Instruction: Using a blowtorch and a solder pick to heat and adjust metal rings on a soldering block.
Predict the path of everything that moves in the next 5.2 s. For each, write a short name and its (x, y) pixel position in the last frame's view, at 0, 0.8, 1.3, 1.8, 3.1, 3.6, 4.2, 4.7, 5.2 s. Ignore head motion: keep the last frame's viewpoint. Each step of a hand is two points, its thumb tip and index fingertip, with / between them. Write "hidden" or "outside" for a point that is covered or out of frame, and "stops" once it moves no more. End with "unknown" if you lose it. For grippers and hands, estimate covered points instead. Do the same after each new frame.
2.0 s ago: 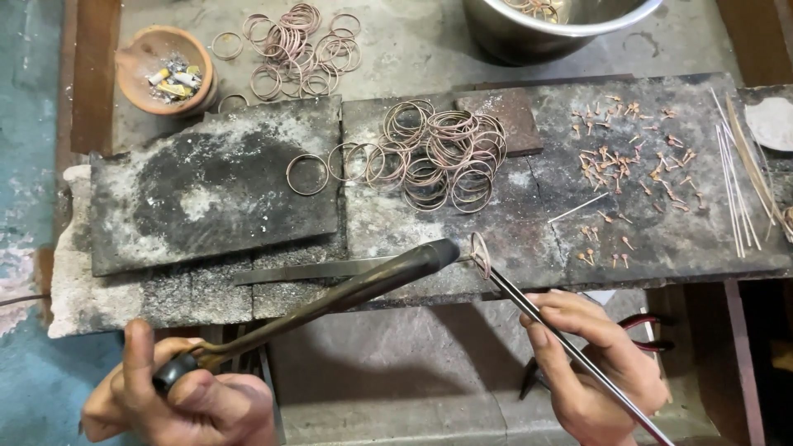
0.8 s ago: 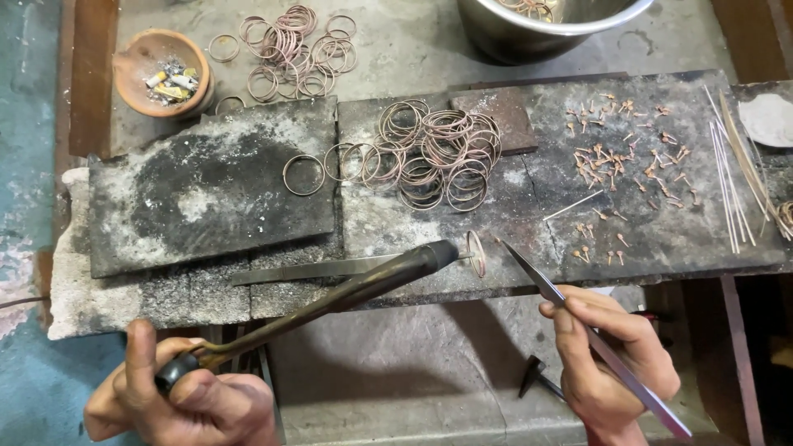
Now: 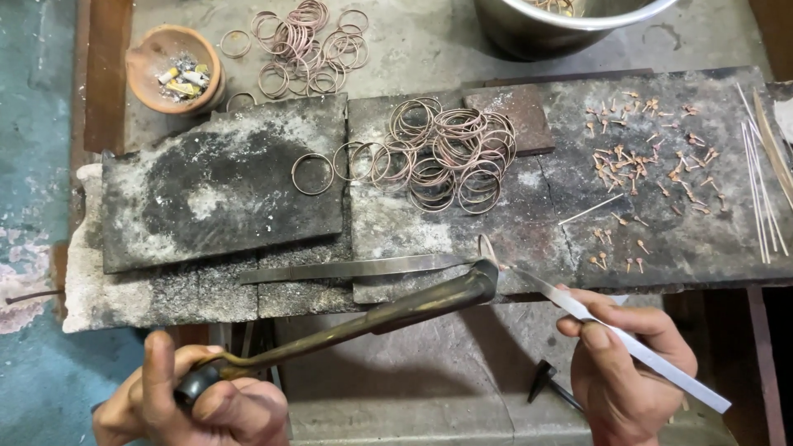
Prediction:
brass blowtorch: (341, 332) (338, 338) (341, 339) (338, 343) (335, 348) (337, 349) stops
left hand: (205, 393)/(152, 334) (199, 403)/(164, 340) (197, 402)/(165, 339) (200, 406)/(178, 347) (186, 405)/(156, 347) (187, 405)/(152, 342) (198, 410)/(176, 364) (195, 415)/(145, 354) (202, 403)/(153, 351)

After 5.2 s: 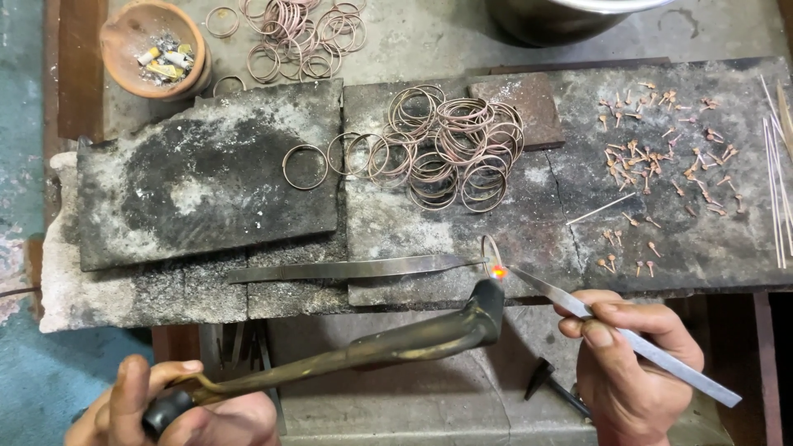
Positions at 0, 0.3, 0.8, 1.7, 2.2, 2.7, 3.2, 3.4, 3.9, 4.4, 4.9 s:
brass blowtorch: (332, 361) (321, 348) (305, 332) (246, 294) (186, 267) (220, 277) (364, 174) (435, 165) (484, 147) (481, 153) (475, 166)
long steel tweezers: (624, 334) (624, 334) (627, 333) (705, 328) outside (613, 270) (660, 308) (650, 308) (638, 285) (631, 279) (651, 290)
copper ring: (491, 255) (491, 255) (491, 255) (541, 244) hidden hidden hidden hidden hidden hidden hidden
copper ring: hidden hidden hidden hidden hidden (480, 191) (512, 262) (502, 260) (490, 265) stops
left hand: (186, 418)/(132, 361) (180, 425)/(134, 376) (158, 419)/(110, 353) (127, 411)/(54, 378) (86, 419)/(53, 381) (113, 414)/(73, 373) (287, 298)/(223, 274) (365, 274)/(335, 264) (377, 284)/(359, 252) (378, 283)/(362, 252) (382, 285)/(362, 259)
right hand: (597, 335)/(608, 317) (596, 336)/(607, 317) (611, 336)/(609, 309) (649, 280)/(645, 265) (695, 109)/(703, 81) (567, 248)/(585, 223) (627, 288)/(621, 295) (611, 294)/(609, 305) (607, 276)/(607, 293) (600, 269)/(601, 286) (621, 273)/(613, 286)

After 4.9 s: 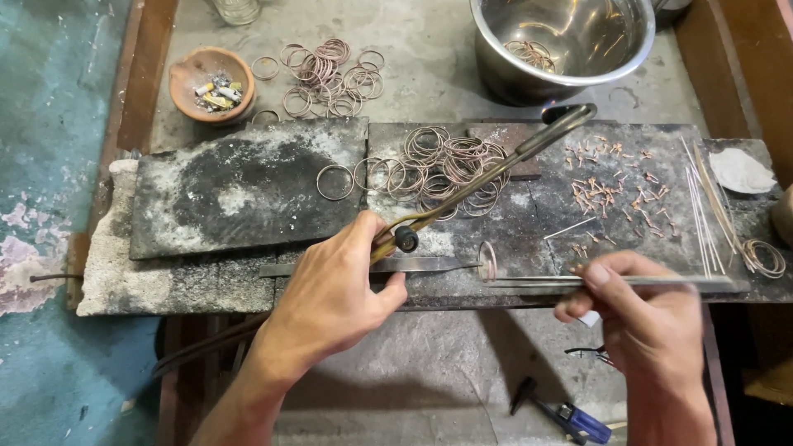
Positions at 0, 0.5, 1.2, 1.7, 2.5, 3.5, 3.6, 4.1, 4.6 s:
brass blowtorch: (480, 181) (431, 147) (331, 186) (309, 244) (284, 264) (348, 314) (356, 313) stops
long steel tweezers: (613, 282) (556, 352) (657, 324) (633, 312) (603, 326) (595, 336) (604, 332) (596, 319) (596, 317)
short solder wire: (570, 227) (570, 227) (570, 227) (570, 227) (527, 239) (528, 233) (527, 238) (525, 241) (521, 244)
left hand: (402, 274)/(386, 252) (367, 262)/(321, 251) (287, 283)/(235, 267) (238, 318)/(204, 304) (192, 327)/(167, 307) (233, 359)/(216, 332) (247, 363)/(238, 342) (247, 365)/(207, 322) (245, 361)/(202, 313)
right hand: (591, 269)/(585, 281) (535, 352)/(543, 332) (647, 307)/(640, 295) (626, 293)/(622, 286) (599, 313)/(592, 305) (567, 318)/(580, 311) (576, 316)/(590, 305) (579, 325)/(594, 307) (580, 327)/(594, 307)

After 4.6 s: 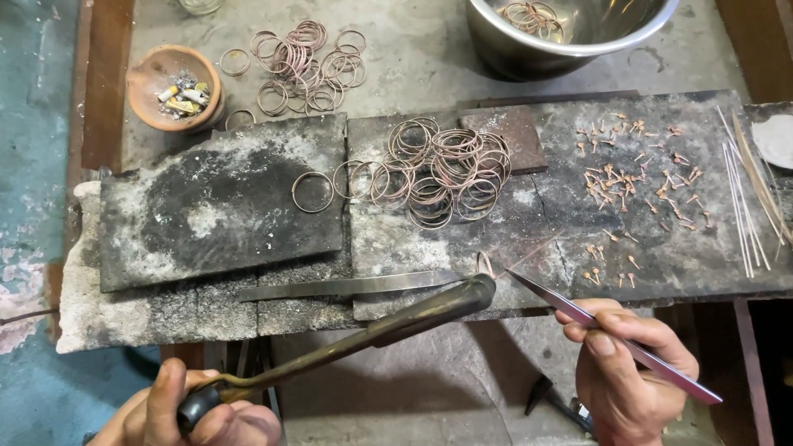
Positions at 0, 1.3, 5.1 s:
brass blowtorch: (343, 344) (344, 343) (278, 296)
long steel tweezers: (613, 334) (610, 337) (689, 346)
short solder wire: (523, 256) hidden (566, 241)
left hand: (212, 416)/(165, 362) (201, 415)/(167, 358) (166, 381)/(157, 347)
right hand: (595, 344)/(610, 324) (593, 345)/(603, 324) (633, 334)/(643, 325)

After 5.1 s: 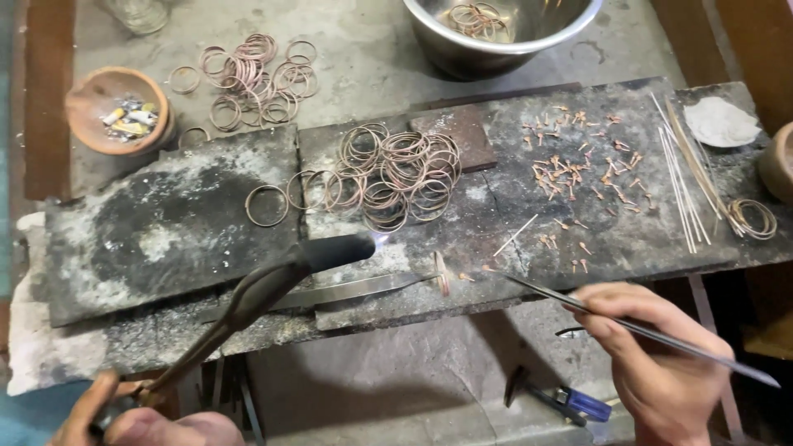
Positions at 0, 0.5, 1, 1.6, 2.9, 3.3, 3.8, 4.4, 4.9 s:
brass blowtorch: (235, 316) (249, 317) (344, 311) (347, 315) (350, 322) (351, 324) (351, 323) (352, 324) (300, 304)
long steel tweezers: (638, 327) (575, 342) (581, 349) (582, 350) (584, 353) (579, 354) (574, 353) (565, 355) (557, 344)
small copper stud: (488, 269) (478, 253) hidden hidden hidden hidden (470, 254) stops
left hand: (111, 418)/(107, 382) (139, 413)/(147, 407) (210, 378)/(184, 326) (211, 395)/(178, 331) (219, 398)/(177, 341) (218, 399)/(174, 344) (219, 400)/(177, 344) (219, 398)/(180, 343) (165, 404)/(111, 344)
right hand: (587, 320)/(596, 311) (552, 324)/(561, 317) (547, 328)/(553, 319) (550, 332)/(558, 318) (543, 324)/(549, 319) (543, 326)/(548, 320) (538, 328)/(544, 322) stops

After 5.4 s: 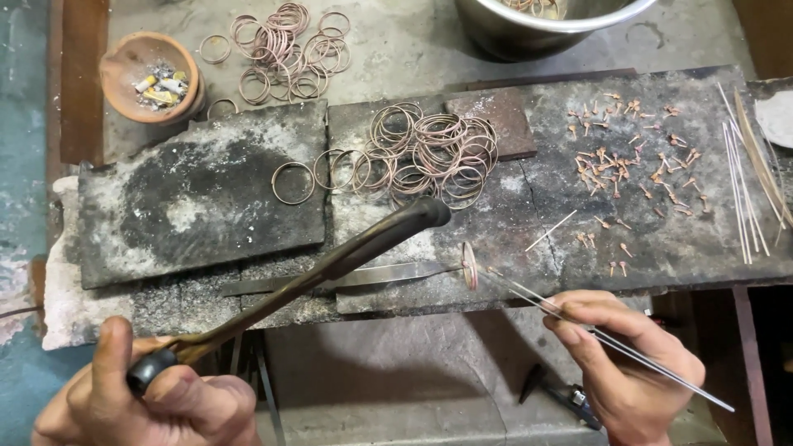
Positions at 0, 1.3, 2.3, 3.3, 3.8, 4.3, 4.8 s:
brass blowtorch: (297, 289) (279, 297) (281, 300) (327, 331) stops
long steel tweezers: (607, 339) (618, 344) (654, 315) (622, 308) (618, 317) (616, 310) (613, 308)
small copper stud: (494, 271) (494, 271) (506, 258) (495, 266) stops
left hand: (162, 378)/(109, 317) (135, 397)/(88, 337) (141, 389)/(98, 330) (172, 396)/(139, 337) (170, 402)/(134, 345) (177, 397)/(139, 342) (165, 400)/(134, 339)
right hand: (559, 324)/(570, 313) (600, 330)/(596, 310) (609, 300)/(622, 291) (599, 309)/(606, 295) (593, 317)/(603, 303) (589, 309)/(594, 295) (587, 308)/(594, 294)

